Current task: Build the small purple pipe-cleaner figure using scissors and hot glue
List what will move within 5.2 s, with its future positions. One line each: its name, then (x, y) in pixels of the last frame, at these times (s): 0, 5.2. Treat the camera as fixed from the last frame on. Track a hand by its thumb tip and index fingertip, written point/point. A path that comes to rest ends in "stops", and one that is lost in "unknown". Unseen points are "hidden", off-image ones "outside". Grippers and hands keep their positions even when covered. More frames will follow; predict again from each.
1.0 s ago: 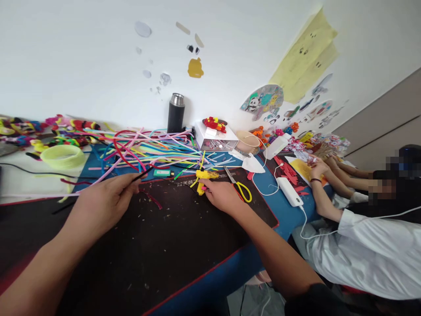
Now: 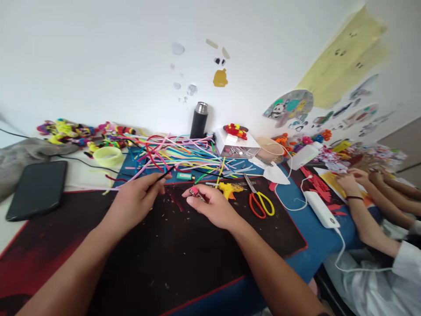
black pipe cleaner: (158, 180) (160, 226)
right hand: (185, 198)/(183, 197) (160, 191)/(166, 208)

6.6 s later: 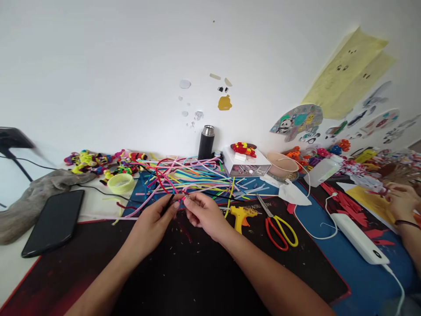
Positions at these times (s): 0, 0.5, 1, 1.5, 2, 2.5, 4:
black pipe cleaner: (168, 204) (175, 199) (175, 201) (170, 202) (171, 206) (171, 211) (166, 221)
pink lighter: (185, 198) (190, 204) (186, 209) (190, 209) (189, 208) (195, 208) (197, 208)
left hand: (182, 201)/(184, 199) (178, 205)/(178, 197) (177, 204)/(174, 205) (173, 203)/(174, 199) (186, 203)/(175, 209) (191, 209)/(178, 214) (179, 213)/(176, 214)
right hand: (180, 198)/(185, 206) (188, 200)/(187, 215) (183, 208)/(186, 220) (187, 203)/(191, 218) (184, 204)/(196, 222) (186, 206)/(200, 220) (187, 207)/(200, 218)

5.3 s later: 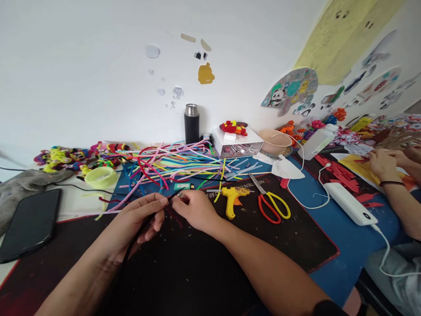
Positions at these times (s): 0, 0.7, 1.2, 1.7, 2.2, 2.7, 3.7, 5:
black pipe cleaner: (137, 235) (135, 236) (137, 235) (138, 232) (141, 233) (144, 233) (113, 242) (140, 239)
left hand: (175, 198)/(162, 209) (174, 196)/(161, 212) (171, 196)/(158, 214) (171, 193)/(158, 202) (174, 199)/(162, 205) (179, 201)/(166, 206) (168, 201)/(147, 226) (175, 197)/(163, 210)

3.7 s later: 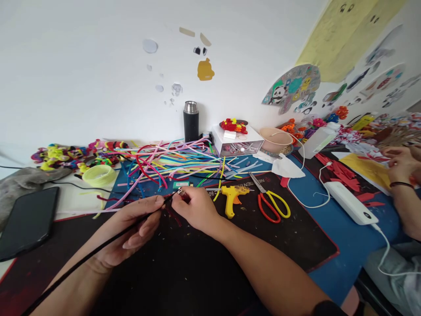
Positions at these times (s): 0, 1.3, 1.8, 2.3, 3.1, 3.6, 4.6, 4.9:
black pipe cleaner: (109, 242) (137, 238) (147, 213) (152, 212) (145, 212) (145, 219) (145, 224) (147, 228)
left hand: (166, 200)/(145, 225) (173, 196)/(161, 209) (169, 206)/(164, 203) (167, 209)/(165, 207) (163, 204)/(159, 202) (168, 192)/(161, 190) (173, 192)/(163, 192) (176, 190)/(166, 204)
right hand: (171, 195)/(184, 204) (167, 202)/(179, 210) (166, 199)/(180, 209) (166, 201)/(177, 211) (171, 192)/(188, 202) unknown

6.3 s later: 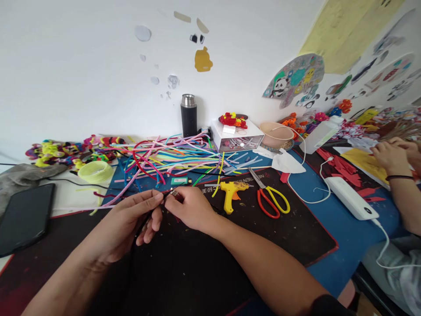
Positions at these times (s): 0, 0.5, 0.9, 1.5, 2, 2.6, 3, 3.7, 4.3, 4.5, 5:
black pipe cleaner: (137, 233) (137, 234) (137, 221) (135, 219) (139, 219) (149, 210) (151, 194) (154, 199) (117, 169) (115, 168) (126, 176)
pink lighter: (176, 195) (174, 198) (177, 191) (173, 189) (188, 173) (194, 169) (182, 175) (185, 173) (160, 212) (163, 219) (177, 224)
left hand: (173, 193)/(158, 212) (175, 196)/(159, 209) (166, 187)/(152, 210) (163, 183)/(153, 206) (166, 186)/(156, 204) (167, 189)/(158, 207) (158, 185)/(155, 203) (169, 189)/(158, 206) (126, 169)/(119, 187) (122, 168)/(116, 186) (133, 173)/(125, 190)
right hand: (162, 197)/(175, 207) (161, 202)/(172, 209) (162, 195)/(178, 205) (156, 192)/(176, 200) (177, 171)/(179, 181) (181, 168)/(190, 178) (172, 175)/(177, 186) (176, 170)/(181, 183) (154, 212)/(157, 214) (163, 219)/(164, 218) (171, 219)/(173, 205)

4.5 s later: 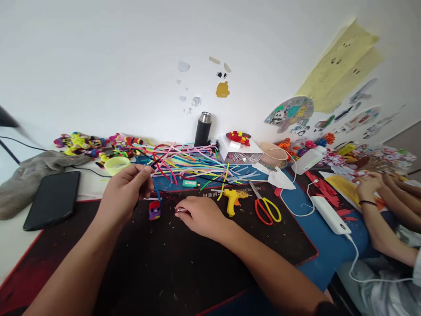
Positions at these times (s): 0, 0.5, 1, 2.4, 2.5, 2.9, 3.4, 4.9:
black pipe cleaner: (153, 164) (159, 172) (165, 174) (170, 178) (171, 179) (177, 194) (170, 180) (158, 169)
pink lighter: (182, 211) (194, 215) (209, 220) (209, 220) (209, 220) hidden hidden hidden
red and yellow scissors: (262, 202) (262, 202) (262, 202) (272, 204) (261, 202) (201, 205) (194, 220) (197, 185)
left hand: (159, 165)/(150, 179) (165, 170)/(155, 183) (171, 174)/(162, 186) (180, 177)/(167, 190) (182, 179)/(170, 191) (191, 191)/(186, 199) (179, 184)/(171, 194) (161, 170)/(156, 180)
right hand: (175, 213)/(175, 213) (182, 214)/(184, 203) (245, 201)/(241, 196) (269, 206)/(270, 207) (261, 205)/(262, 205) (202, 213)/(201, 205) (181, 226)/(191, 223) (186, 192)/(186, 190)

